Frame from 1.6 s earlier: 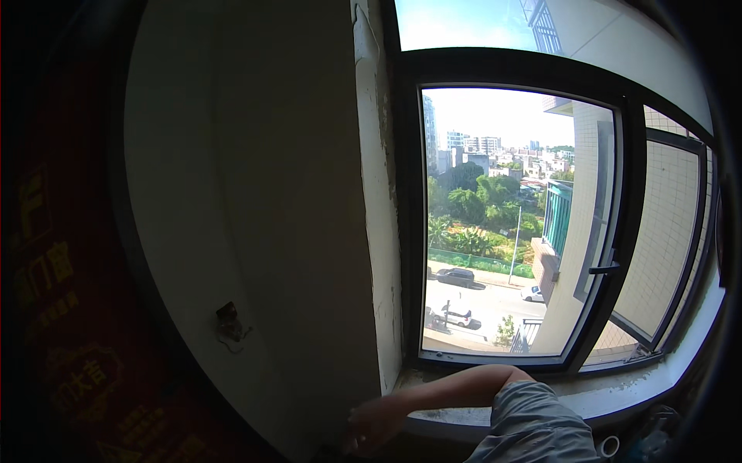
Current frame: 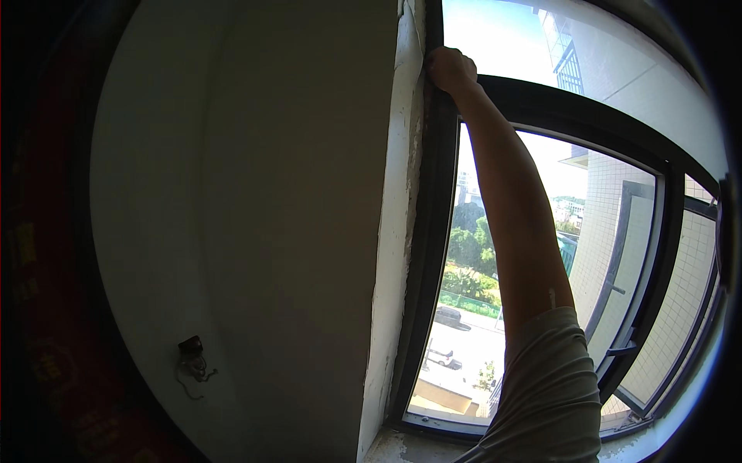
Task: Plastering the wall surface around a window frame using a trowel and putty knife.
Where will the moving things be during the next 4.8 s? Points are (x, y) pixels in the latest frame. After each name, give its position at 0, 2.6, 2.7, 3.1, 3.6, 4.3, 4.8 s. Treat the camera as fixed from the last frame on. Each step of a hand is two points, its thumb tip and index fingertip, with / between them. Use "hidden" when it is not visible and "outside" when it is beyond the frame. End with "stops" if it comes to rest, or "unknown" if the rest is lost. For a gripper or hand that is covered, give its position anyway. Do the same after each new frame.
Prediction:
right hand: (436, 67)/(433, 65) (435, 87)/(433, 85) (435, 88)/(432, 87) (445, 116)/(438, 112) (464, 171)/(460, 172) outside outside

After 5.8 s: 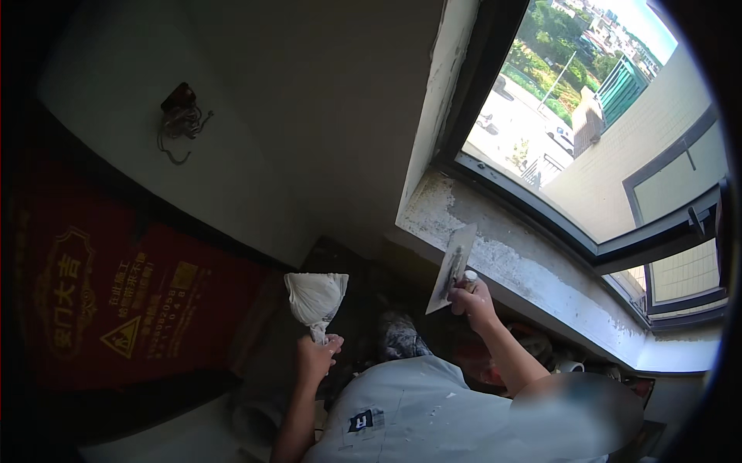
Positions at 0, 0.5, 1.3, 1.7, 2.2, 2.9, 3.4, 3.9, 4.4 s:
rectangular steel plastering trowel: (452, 270) (462, 174) (490, 169) (542, 239) (558, 234) (537, 216) (585, 273) (612, 325) (580, 336)
putty knife loaded with plaster: (315, 304) (281, 327) (286, 308) (293, 297) (302, 282) (311, 273) (300, 298) (294, 281) (315, 288)
left hand: (337, 344)/(336, 343) (315, 357)/(313, 357) (324, 335)/(322, 337) (323, 329)/(318, 328) (320, 323)/(316, 321) (321, 315)/(318, 313) (323, 336)/(319, 338) (317, 320)/(312, 329) (326, 329)/(322, 331)
right hand: (451, 293)/(452, 287) (462, 197)/(463, 191) (481, 197)/(484, 195) (537, 257)/(538, 247) (548, 256)/(553, 252) (521, 242)/(525, 238) (574, 295)/(580, 292) (595, 338)/(603, 331) (583, 349)/(584, 347)

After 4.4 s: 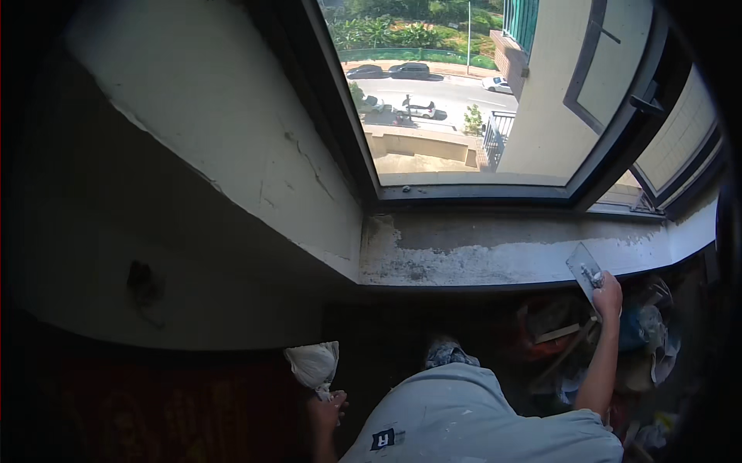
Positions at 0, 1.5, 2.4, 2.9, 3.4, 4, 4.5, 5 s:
rectangular steel plastering trowel: (588, 277) (377, 369) (337, 375) (324, 422) (334, 422) (332, 421) (336, 417) (338, 421)
putty knife loaded with plaster: (315, 368) (327, 385) (300, 386) (291, 445) (303, 449) stops
left hand: (341, 397)/(340, 399) (302, 409)/(303, 407) (344, 390)/(336, 390) (325, 427)/(317, 430) (336, 430)/(328, 436) (333, 429)/(325, 434) (334, 425)/(329, 429) (336, 427)/(331, 433)
right hand: (596, 287)/(597, 284) (374, 353)/(361, 354) (359, 383)/(341, 370) (376, 235)/(370, 225) (376, 249)/(370, 246) (378, 252)/(371, 248) (372, 236)/(376, 235) (374, 247)/(368, 239)

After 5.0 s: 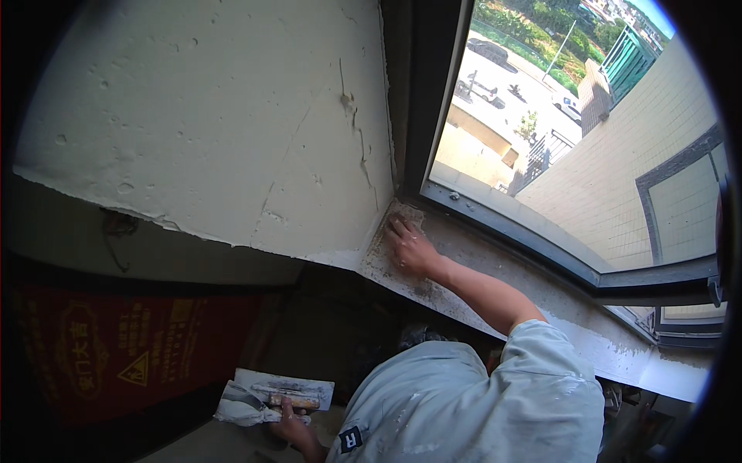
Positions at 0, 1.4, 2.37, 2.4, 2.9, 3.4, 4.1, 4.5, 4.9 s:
rectangular steel plastering trowel: (285, 394) (289, 396) (290, 397) (290, 397) (289, 394) (286, 403) (285, 401) (283, 407) (284, 427)
putty knife loaded with plaster: (246, 406) (252, 412) (251, 412) (251, 412) (251, 408) (249, 418) (245, 414) (245, 419) (249, 434)
left hand: (281, 401)/(274, 402) (286, 403)/(279, 406) (285, 405)/(280, 407) (285, 405)/(280, 407) (286, 403)/(282, 405) (284, 407)/(276, 407) (282, 410)/(272, 408) (281, 416)/(270, 414) (283, 434)/(276, 432)
right hand: (399, 241)/(397, 228) (377, 282)/(369, 268) (389, 262)/(391, 234) (387, 279)/(385, 251) (374, 310)/(369, 277) (382, 308)/(372, 279) (398, 291)/(399, 258) (381, 268)/(385, 236) (409, 272)/(419, 238)

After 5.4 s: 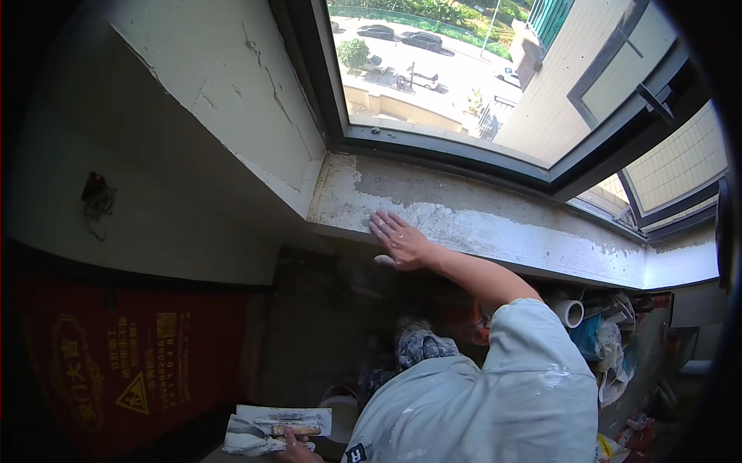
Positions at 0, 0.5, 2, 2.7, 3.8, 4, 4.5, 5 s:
rectangular steel plastering trowel: (284, 424) (308, 403) (317, 346) (334, 321) (314, 362) (317, 360) (334, 328) (358, 301)
putty knife loaded with plaster: (250, 439) (267, 424) (264, 350) (286, 314) (268, 373) (271, 369) (288, 315) (318, 264)
left hand: (278, 427)/(289, 429) (300, 409)/(314, 411) (316, 347)/(313, 350) (339, 319)/(330, 314) (320, 365)/(324, 371) (319, 367)/(322, 372) (337, 335)/(337, 341) (347, 311)/(347, 314)
right hand: (384, 245)/(385, 213) (384, 219)/(383, 187) (553, 253)/(569, 245) (581, 269)/(595, 270) (469, 218)/(469, 194) (524, 230)/(540, 217) (531, 230)/(544, 214) (533, 241)/(539, 223)

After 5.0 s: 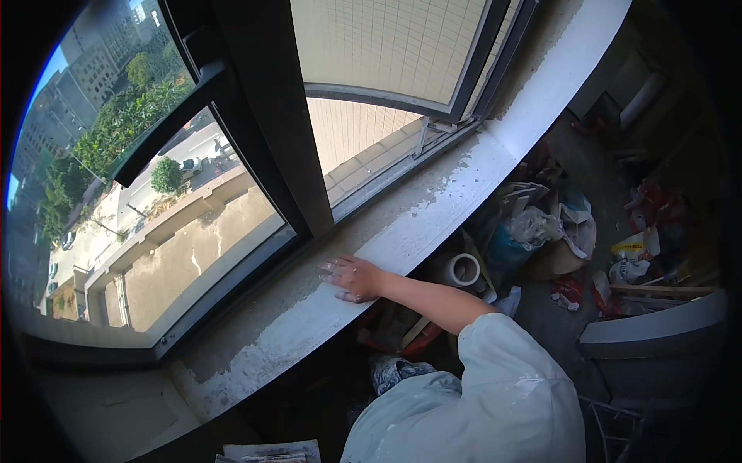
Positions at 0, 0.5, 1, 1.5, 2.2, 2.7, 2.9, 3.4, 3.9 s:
rectangular steel plastering trowel: (272, 454) (283, 441) (297, 427) (286, 426) (268, 423) (273, 442) (272, 447) (273, 461) outside
putty knife loaded with plaster: (227, 460) hidden hidden hidden (217, 428) (230, 450) (234, 460) outside outside
left hand: outside (268, 454)/(274, 456) (257, 445)/(266, 449) (248, 445)/(259, 452) (266, 436)/(266, 440) (276, 454)/(276, 456) (275, 459)/(277, 461) outside outside
right hand: (342, 282)/(332, 260) (438, 195)/(455, 178) (497, 186)/(516, 185) (506, 182)/(522, 182) (405, 198)/(416, 177) (379, 241)/(377, 217) (387, 220)/(390, 194) (354, 276)/(348, 246) (346, 310)/(330, 285)

